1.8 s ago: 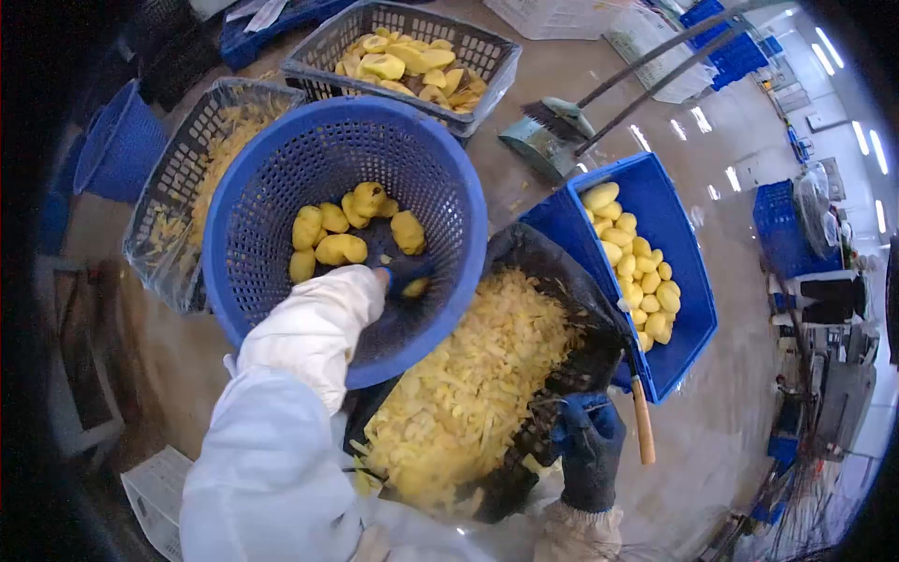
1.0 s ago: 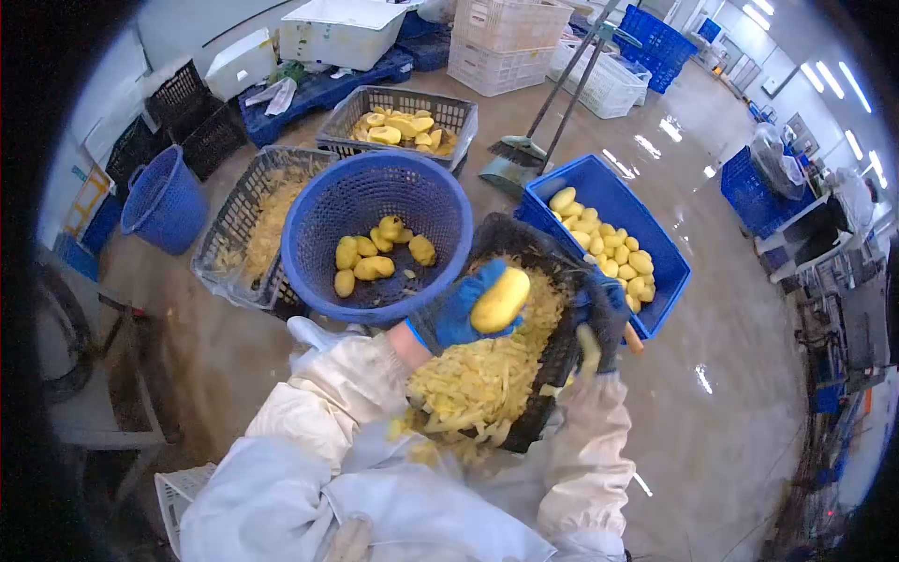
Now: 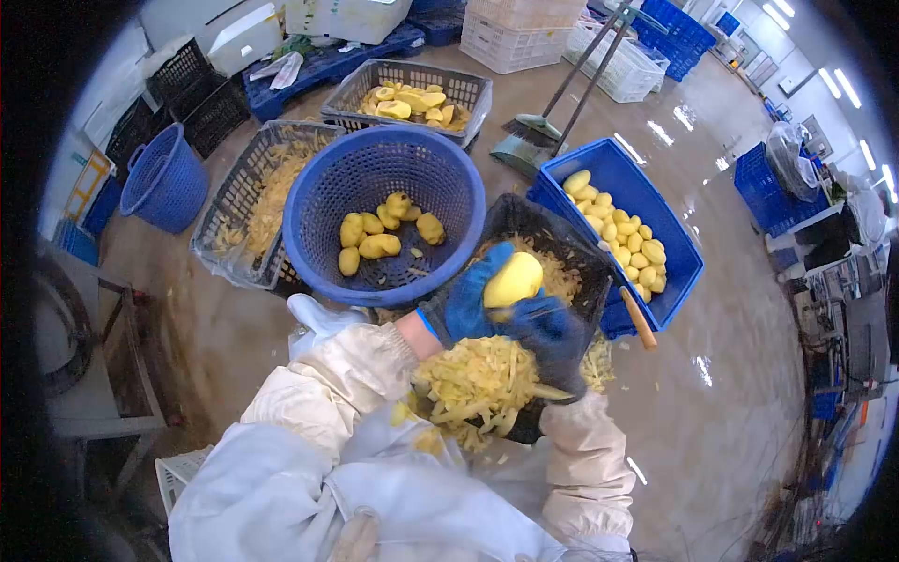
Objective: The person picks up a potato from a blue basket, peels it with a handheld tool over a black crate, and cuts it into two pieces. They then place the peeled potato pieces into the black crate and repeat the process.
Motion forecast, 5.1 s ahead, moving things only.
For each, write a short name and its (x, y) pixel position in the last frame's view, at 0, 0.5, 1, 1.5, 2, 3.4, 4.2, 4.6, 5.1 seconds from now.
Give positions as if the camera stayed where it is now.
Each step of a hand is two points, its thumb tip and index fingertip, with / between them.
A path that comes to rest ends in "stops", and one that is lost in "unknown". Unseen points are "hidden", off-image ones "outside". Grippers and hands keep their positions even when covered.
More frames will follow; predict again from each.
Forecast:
metal handheld peeler: (506, 311) (505, 317) (516, 303) (579, 298) (543, 293) (537, 300) (576, 303) (613, 297) (554, 312)
oval yellow potato: (513, 284) (514, 288) (512, 296) (522, 324) (522, 302) (519, 313) (522, 298) (524, 299) (537, 315)
left hand: (513, 258)/(541, 277) (514, 260)/(540, 278) (515, 269)/(535, 285) (526, 291)/(548, 308) (528, 279)/(551, 296) (524, 286)/(542, 305) (518, 270)/(544, 288) (517, 271)/(540, 282) (546, 345)/(556, 302)
right hand: (525, 314)/(531, 307) (533, 306)/(535, 306) (540, 302)/(542, 304) (574, 296)/(575, 291) (566, 296)/(563, 294) (555, 306)/(557, 300) (578, 300)/(581, 298) (619, 290)/(618, 295) (579, 301)/(573, 306)

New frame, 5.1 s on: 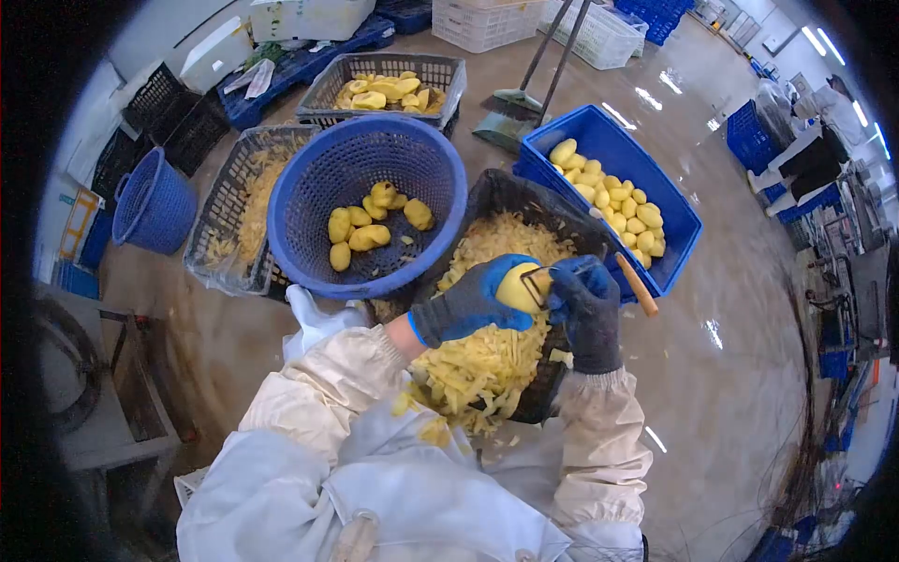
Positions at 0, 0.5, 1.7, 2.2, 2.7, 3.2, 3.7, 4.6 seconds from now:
metal handheld peeler: (539, 284) (580, 264) (586, 255) (570, 254) (530, 258) (554, 241) (499, 242) (578, 247)
oval yellow potato: (521, 288) (522, 286) (513, 280) (507, 269) (505, 246) (485, 231) (481, 229) (485, 241)
left hand: (533, 319)/(541, 272) (527, 320)/(536, 261) (513, 280)/(541, 254) (503, 242)/(516, 237) (491, 213)/(508, 217) (466, 200)/(490, 207) (464, 200)/(489, 207) (473, 208)/(506, 221)
right hand: (565, 269)/(560, 275) (576, 263)/(576, 269) (593, 256)/(594, 255) (591, 250)/(583, 254) (552, 240)/(548, 245) (564, 236)/(560, 236) (517, 247)/(522, 239) (578, 243)/(576, 243)

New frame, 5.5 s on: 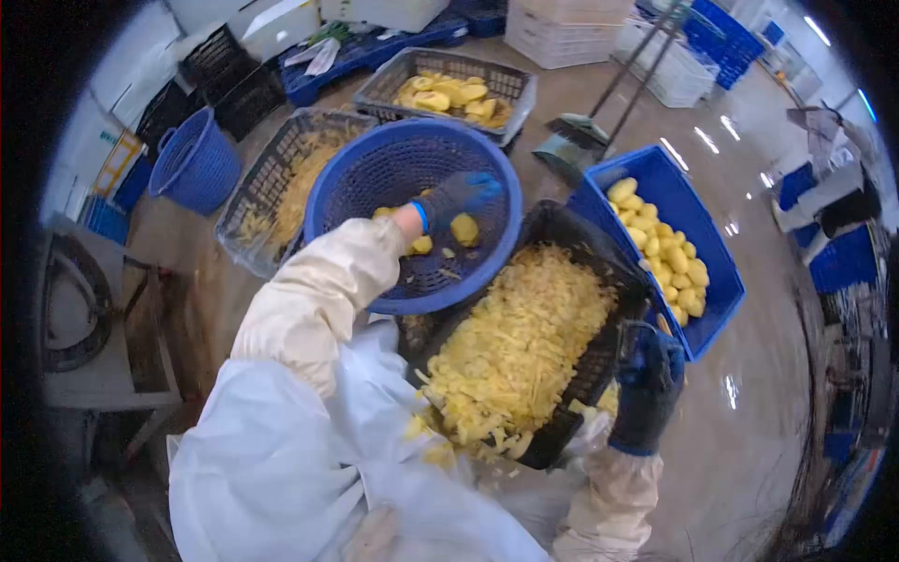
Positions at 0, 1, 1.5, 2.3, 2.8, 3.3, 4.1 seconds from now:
metal handheld peeler: (622, 351) (564, 305) (560, 324) (512, 366) hidden hidden hidden
large long yellow potato: (417, 244) (448, 224) (532, 357) (524, 328) (524, 374) (482, 374) (471, 392)
left hand: (493, 193)/(495, 191) (461, 219)/(463, 219) (542, 309)/(568, 324) (538, 294)/(560, 315) (556, 328)/(578, 346) (543, 324)/(571, 325) (537, 355)/(561, 339)
right hand: (638, 348)/(643, 333) (580, 298)/(582, 300) (583, 331)/(583, 329) (541, 360)/(547, 354) (610, 323)/(614, 317) (573, 347)/(579, 333) (618, 351)/(618, 339)

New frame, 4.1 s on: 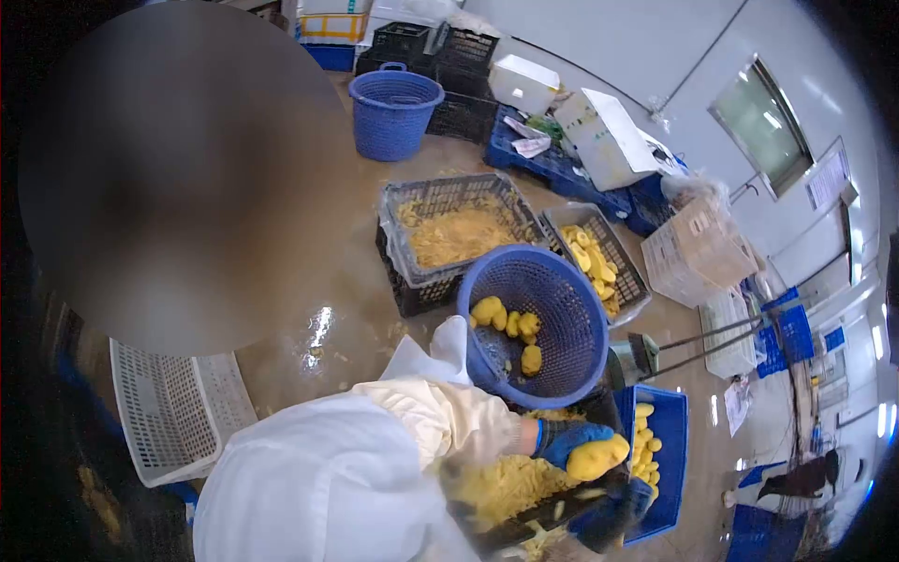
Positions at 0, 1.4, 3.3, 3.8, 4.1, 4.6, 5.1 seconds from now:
metal handheld peeler: hidden (599, 471) (631, 487) (626, 488) (633, 496) (634, 493) (613, 472)
large long yellow potato: (597, 457) (591, 465) (593, 467) (599, 479) (608, 482) (610, 477) (597, 463)
left hand: (603, 463)/(615, 462) (611, 447)/(609, 468) (610, 445)/(614, 464) (612, 474)/(618, 467) (609, 489)/(624, 469) (618, 476)/(627, 471) (614, 443)/(616, 460)

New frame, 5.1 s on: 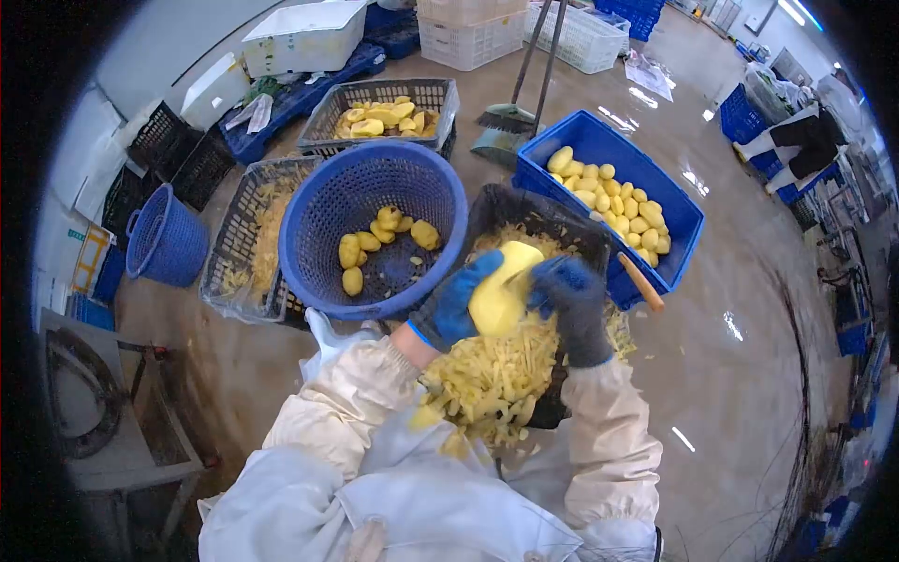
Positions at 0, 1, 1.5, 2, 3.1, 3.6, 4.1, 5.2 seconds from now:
metal handheld peeler: (532, 278) (554, 271) (578, 272) (521, 297) (574, 273) (551, 275) (575, 265) (546, 277)
large long yellow potato: (504, 288) (516, 299) (520, 314) (510, 290) (512, 283) (516, 302) (527, 304) (513, 288)
left hand: (493, 253)/(525, 260) (516, 270)/(539, 274) (515, 271)/(545, 286) (500, 252)/(527, 262) (505, 256)/(527, 261) (521, 304)/(548, 281) (537, 337)/(550, 277) (509, 272)/(539, 270)
right hand: (542, 278)/(544, 276) (580, 265)/(574, 264) (580, 261)/(583, 261) (544, 284)/(546, 285) (568, 267)/(572, 260) (575, 265)/(576, 264) (581, 266)/(580, 271) (571, 267)/(569, 268)

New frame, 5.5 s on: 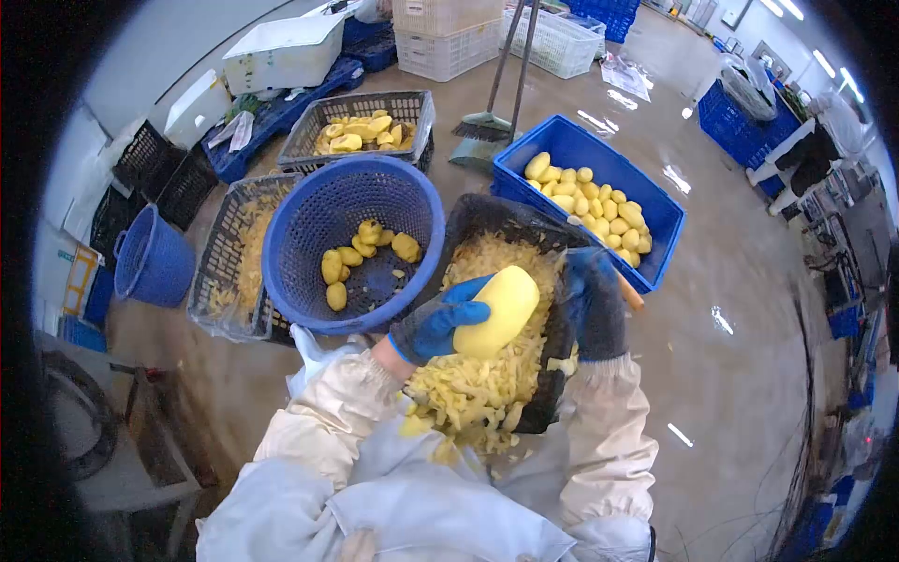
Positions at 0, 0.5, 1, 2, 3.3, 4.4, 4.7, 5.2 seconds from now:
metal handheld peeler: (565, 267) (488, 298) (523, 280) (540, 274) (510, 267) (506, 278) (503, 271) (496, 256)
large long yellow potato: (496, 311) (487, 280) (488, 283) (483, 315) (586, 209) stops
lumpy yellow potato: (332, 266) (332, 266) (332, 266) (332, 266) (332, 266) (332, 266) (386, 294) (396, 211)
left hand: (488, 314)/(519, 289) (465, 253)/(497, 259) (461, 251)/(490, 260) (473, 286)/(512, 295) (353, 278)/(347, 276) (361, 274)/(351, 269) (401, 290)/(394, 285) (407, 222)/(411, 220)
right hand: (568, 267)/(569, 263) (504, 296)/(509, 294) (517, 280)/(521, 280) (555, 273)/(547, 279) (519, 272)/(511, 253) (518, 263)/(516, 271) (509, 258)/(513, 263) (512, 242)/(511, 248)

